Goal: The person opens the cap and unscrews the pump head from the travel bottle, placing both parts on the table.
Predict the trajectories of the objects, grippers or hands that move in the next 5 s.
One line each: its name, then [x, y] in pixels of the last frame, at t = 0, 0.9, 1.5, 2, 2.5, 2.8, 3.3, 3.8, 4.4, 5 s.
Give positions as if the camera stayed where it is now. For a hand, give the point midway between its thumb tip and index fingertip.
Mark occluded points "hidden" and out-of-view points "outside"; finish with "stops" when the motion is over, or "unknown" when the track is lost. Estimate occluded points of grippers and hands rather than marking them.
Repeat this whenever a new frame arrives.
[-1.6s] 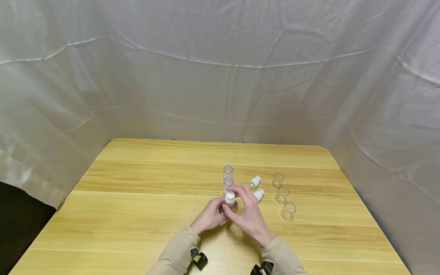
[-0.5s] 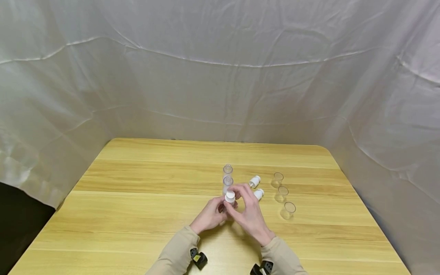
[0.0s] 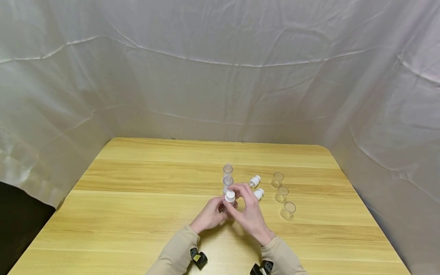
white pump head: [230, 197] [230, 197] [230, 197] [231, 196] [233, 195] [235, 193] [239, 192] [244, 197] [255, 207] [257, 208]
right hand: [227, 196] [227, 197] [228, 197] [230, 196] [235, 195] [237, 194] [240, 193] [247, 197] [253, 209] [258, 212]

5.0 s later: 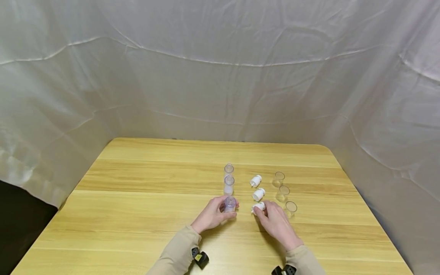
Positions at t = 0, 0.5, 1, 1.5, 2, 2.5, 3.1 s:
white pump head: [258, 208] [259, 208] [260, 208] [262, 211] [266, 215] stops
left hand: [239, 210] [239, 210] [239, 209] [239, 209] [239, 209] [236, 204] [218, 199]
right hand: [259, 212] [260, 210] [261, 207] [263, 205] [263, 202] [263, 200] [284, 184]

